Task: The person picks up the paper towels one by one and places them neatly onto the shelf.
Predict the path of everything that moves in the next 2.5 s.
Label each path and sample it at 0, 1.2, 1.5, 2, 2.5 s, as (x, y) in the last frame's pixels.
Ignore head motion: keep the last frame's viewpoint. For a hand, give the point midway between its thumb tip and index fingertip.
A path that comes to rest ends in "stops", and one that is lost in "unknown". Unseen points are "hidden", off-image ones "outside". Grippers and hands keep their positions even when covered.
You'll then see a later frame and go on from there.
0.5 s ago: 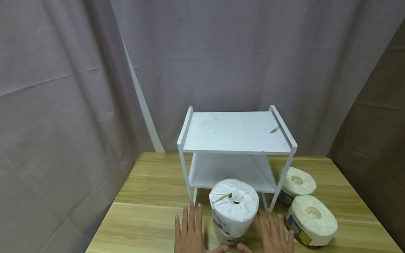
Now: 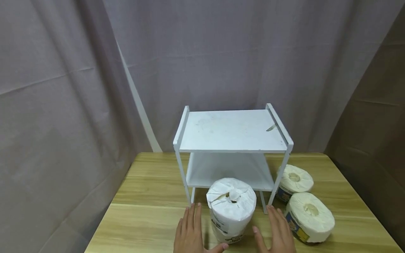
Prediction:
left hand: (220, 222) (227, 217) (230, 215) (237, 208) (242, 207)
right hand: (268, 215) (282, 181) (284, 176) (284, 169) (281, 163)

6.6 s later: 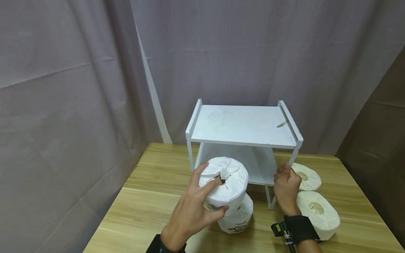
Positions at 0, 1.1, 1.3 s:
white wrapped paper roll: (223, 184) (214, 178) (212, 176)
left hand: (230, 195) (221, 188) (220, 187)

